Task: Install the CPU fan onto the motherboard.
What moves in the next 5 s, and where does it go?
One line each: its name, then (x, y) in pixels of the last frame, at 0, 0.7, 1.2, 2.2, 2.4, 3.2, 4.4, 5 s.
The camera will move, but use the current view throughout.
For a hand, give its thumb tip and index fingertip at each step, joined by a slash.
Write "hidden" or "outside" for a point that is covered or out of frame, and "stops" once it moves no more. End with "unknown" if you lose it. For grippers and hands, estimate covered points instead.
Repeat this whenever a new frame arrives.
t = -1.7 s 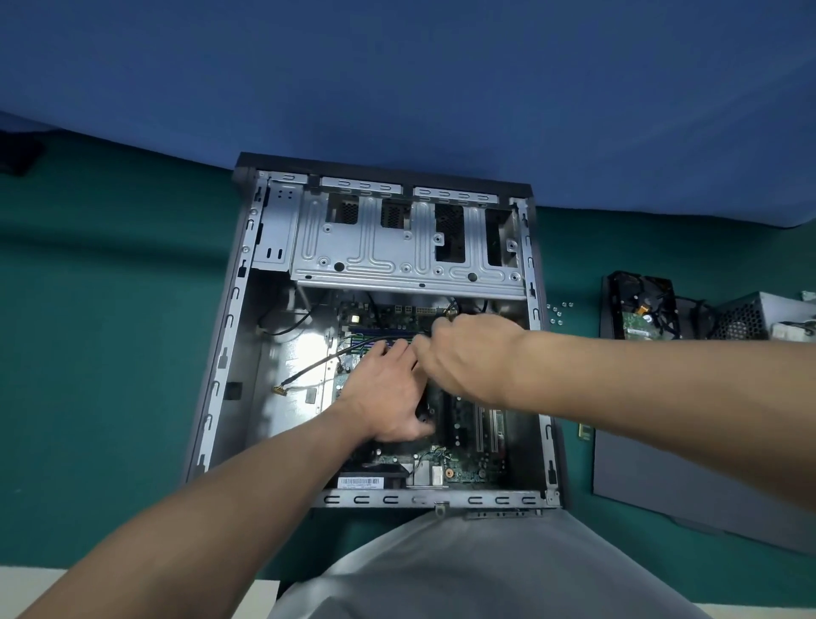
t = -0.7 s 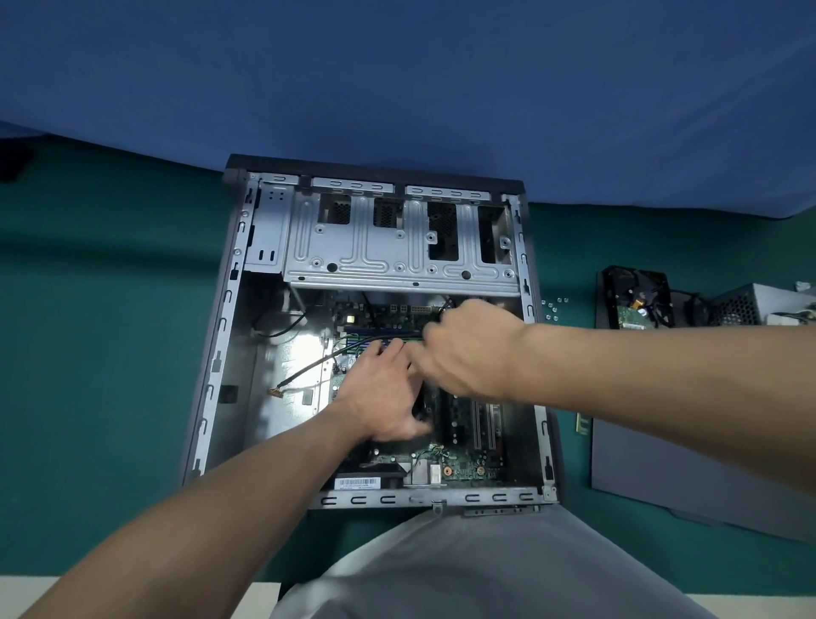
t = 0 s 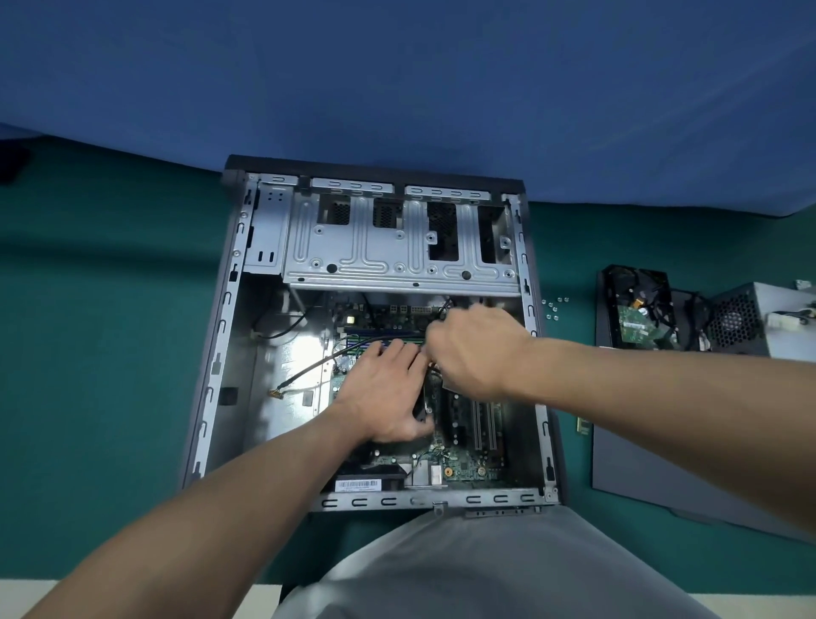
right hand: (437, 345)/(444, 348) (442, 328)/(457, 336) (442, 341)/(456, 347) (439, 337)/(453, 351) (428, 349)/(438, 351) (448, 330)/(463, 344) (447, 351)/(437, 330) (421, 353)/(421, 351)

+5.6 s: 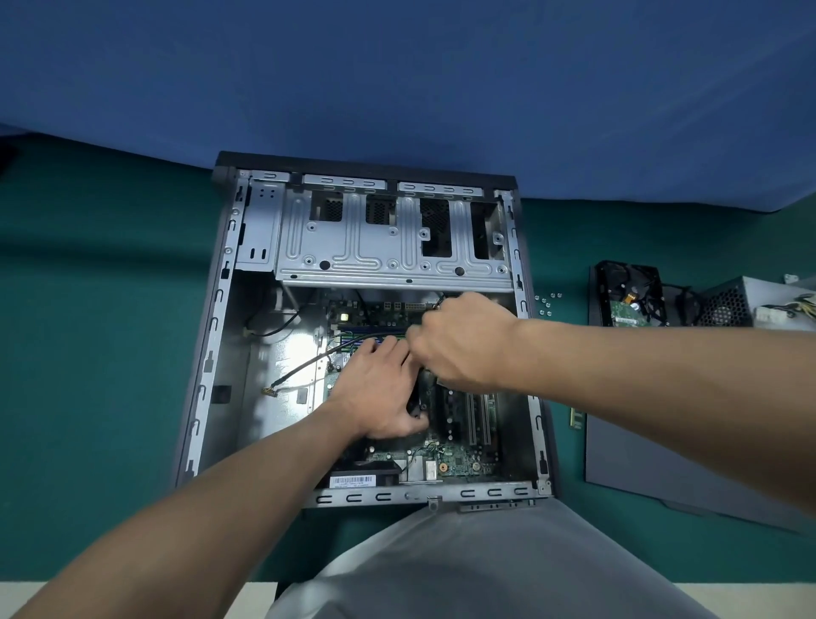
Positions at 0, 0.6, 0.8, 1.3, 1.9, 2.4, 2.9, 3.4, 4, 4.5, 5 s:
right hand: (420, 342)/(432, 345) (426, 335)/(429, 337) (435, 341)/(422, 320) (454, 355)/(450, 344) (418, 362)/(408, 351) (426, 355)/(414, 344) (437, 353)/(427, 337) (436, 345)/(441, 349) (449, 345)/(445, 335) (438, 343)/(444, 351) (433, 333)/(436, 341)

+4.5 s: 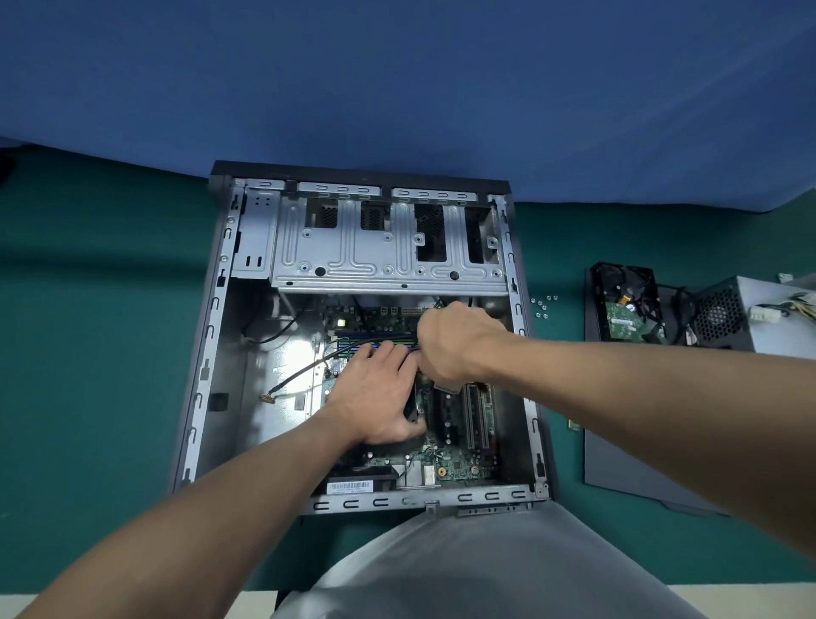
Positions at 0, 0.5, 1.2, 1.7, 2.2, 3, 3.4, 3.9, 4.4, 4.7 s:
right hand: (434, 348)/(441, 355) (429, 337)/(433, 345) (438, 348)/(432, 342) (439, 348)/(425, 333) (431, 361)/(419, 338) (437, 342)/(437, 344) (421, 351)/(432, 353) (423, 351)/(437, 355) (420, 355)/(427, 353) (430, 336)/(450, 348)

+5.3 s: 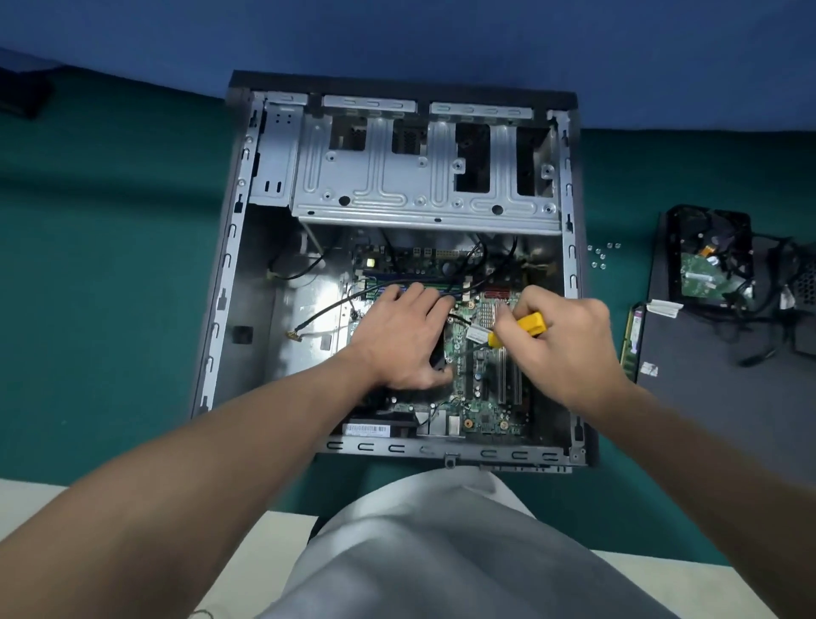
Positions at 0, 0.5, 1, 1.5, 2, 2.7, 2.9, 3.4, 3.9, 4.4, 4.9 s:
yellow-handled screwdriver: (513, 331) (497, 339) (496, 336) (462, 358) (478, 343) (451, 340) (435, 361) (439, 361) (443, 361) (449, 352) (474, 347)
right hand: (501, 305)/(522, 335) (489, 311)/(504, 333) (486, 314)/(502, 332) (481, 363)/(481, 356) (474, 307)/(499, 338) (451, 321)/(470, 330) (451, 340)/(456, 341) (461, 353)/(460, 363) (462, 351)/(462, 331) (459, 345)/(464, 333) (468, 330)/(491, 345)

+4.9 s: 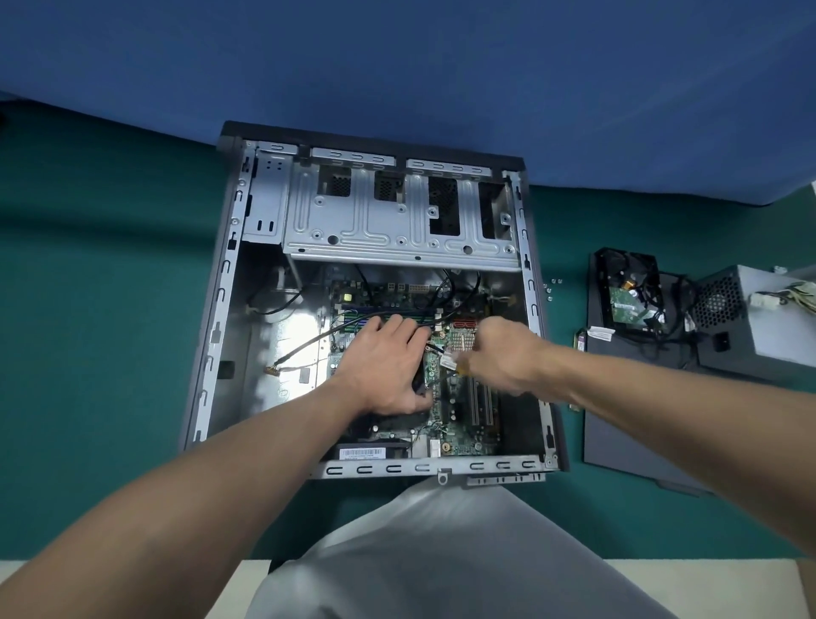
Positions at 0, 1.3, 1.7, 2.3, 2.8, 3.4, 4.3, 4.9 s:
yellow-handled screwdriver: (456, 369) hidden hidden hidden hidden hidden hidden (437, 382)
right hand: (450, 354)/(472, 367) (440, 388)/(451, 387) (456, 377)/(445, 359) (431, 375)/(428, 366) (422, 391)/(422, 379) (448, 380)/(440, 372) (453, 369)/(448, 360) (457, 367)/(452, 353)

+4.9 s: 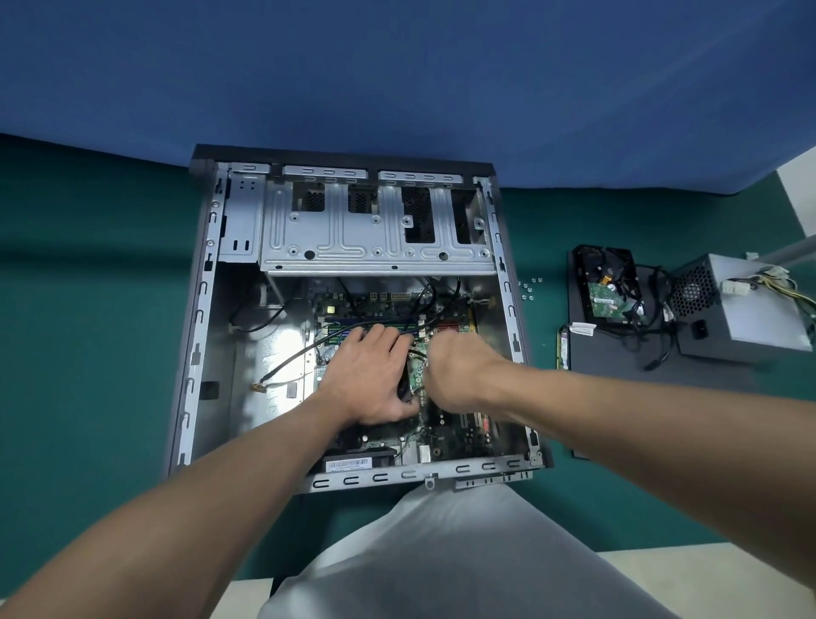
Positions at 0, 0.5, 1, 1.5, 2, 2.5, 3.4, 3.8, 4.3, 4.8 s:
right hand: (437, 373)/(432, 359) (434, 356)/(437, 369) (431, 369)/(438, 370) (429, 359)/(434, 363) (431, 371)/(441, 374) (425, 375)/(427, 369) (422, 367)/(415, 363) (426, 372)/(407, 348) (436, 365)/(423, 352) (431, 370)/(421, 359)

